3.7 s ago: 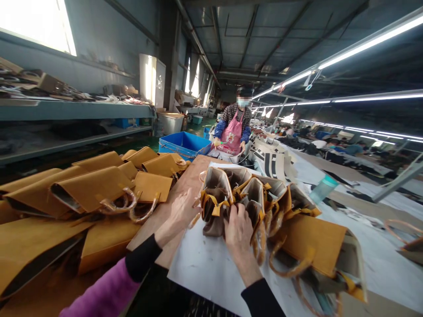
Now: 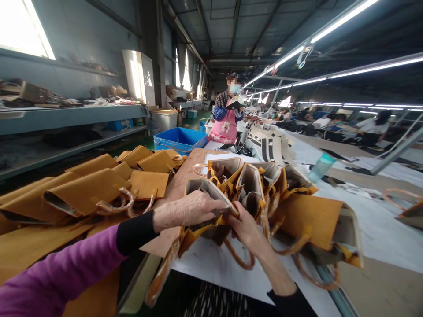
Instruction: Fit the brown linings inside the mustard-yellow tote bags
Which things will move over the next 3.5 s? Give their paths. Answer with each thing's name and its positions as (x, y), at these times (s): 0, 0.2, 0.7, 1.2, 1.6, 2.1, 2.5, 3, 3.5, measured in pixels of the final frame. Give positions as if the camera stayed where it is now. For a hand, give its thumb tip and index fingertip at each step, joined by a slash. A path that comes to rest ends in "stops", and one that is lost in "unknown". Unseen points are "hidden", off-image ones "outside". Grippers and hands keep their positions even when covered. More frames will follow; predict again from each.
mustard-yellow tote bag with brown lining: (205, 216) (204, 216) (202, 218) (202, 219) (209, 220) (210, 220) (210, 219) (210, 218) (201, 226)
left hand: (213, 214)/(222, 215) (212, 214)/(219, 217) (213, 205)/(214, 212) unknown
right hand: (226, 215)/(226, 214) (227, 217)/(225, 213) (227, 219)/(222, 206) (222, 213)/(220, 211) (230, 209)/(225, 208) (232, 207)/(229, 208) (232, 204)/(230, 207) (228, 201)/(231, 207) unknown

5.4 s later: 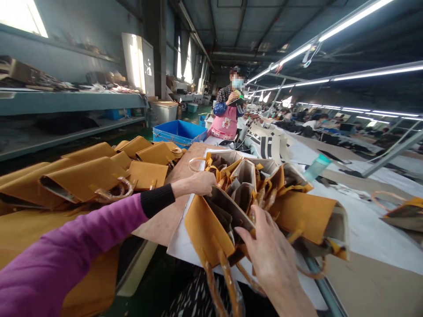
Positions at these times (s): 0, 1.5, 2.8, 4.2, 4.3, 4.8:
mustard-yellow tote bag with brown lining: (218, 225) (227, 237) (227, 232) (225, 229) stops
left hand: (211, 195)/(209, 195) (226, 203)/(227, 207) (223, 199)/(223, 204) (212, 190)/(224, 191) (213, 190)/(223, 193) (214, 188)/(214, 194)
right hand: (241, 227)/(246, 210) (247, 228)/(251, 230) (246, 218)/(249, 227) (235, 198)/(238, 202) (235, 197)/(237, 201) (233, 196)/(235, 198)

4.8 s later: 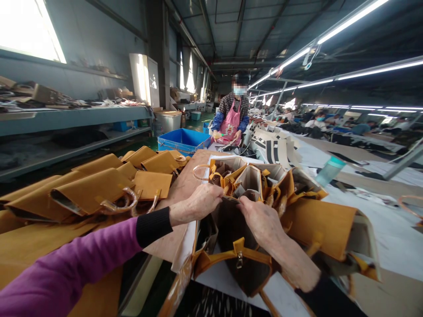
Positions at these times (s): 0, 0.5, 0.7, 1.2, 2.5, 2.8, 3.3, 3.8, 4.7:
mustard-yellow tote bag with brown lining: (233, 242) (233, 242) (234, 242) (239, 253) (222, 249) (223, 248) (232, 247) (231, 246) (227, 251)
left hand: (218, 198)/(218, 204) (216, 196)/(219, 197) (216, 197)/(222, 190) (225, 221)/(221, 197) (198, 214)/(199, 220) (199, 212)/(209, 214) (212, 214)/(226, 210) (233, 217)/(237, 216) unknown
right hand: (239, 206)/(241, 208) (233, 201)/(234, 205) (227, 202)/(228, 202) (241, 204)/(242, 211) unknown

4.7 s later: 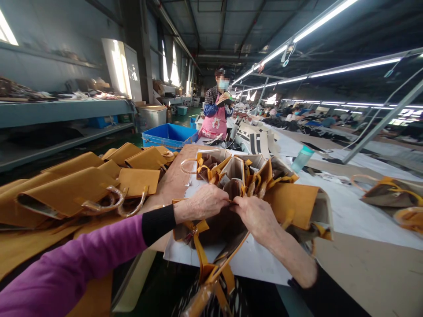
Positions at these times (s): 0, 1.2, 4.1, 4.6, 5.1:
mustard-yellow tote bag with brown lining: (215, 233) (214, 239) (234, 240) (225, 239) (212, 246)
right hand: (234, 207)/(237, 211) (226, 203)/(230, 206) unknown

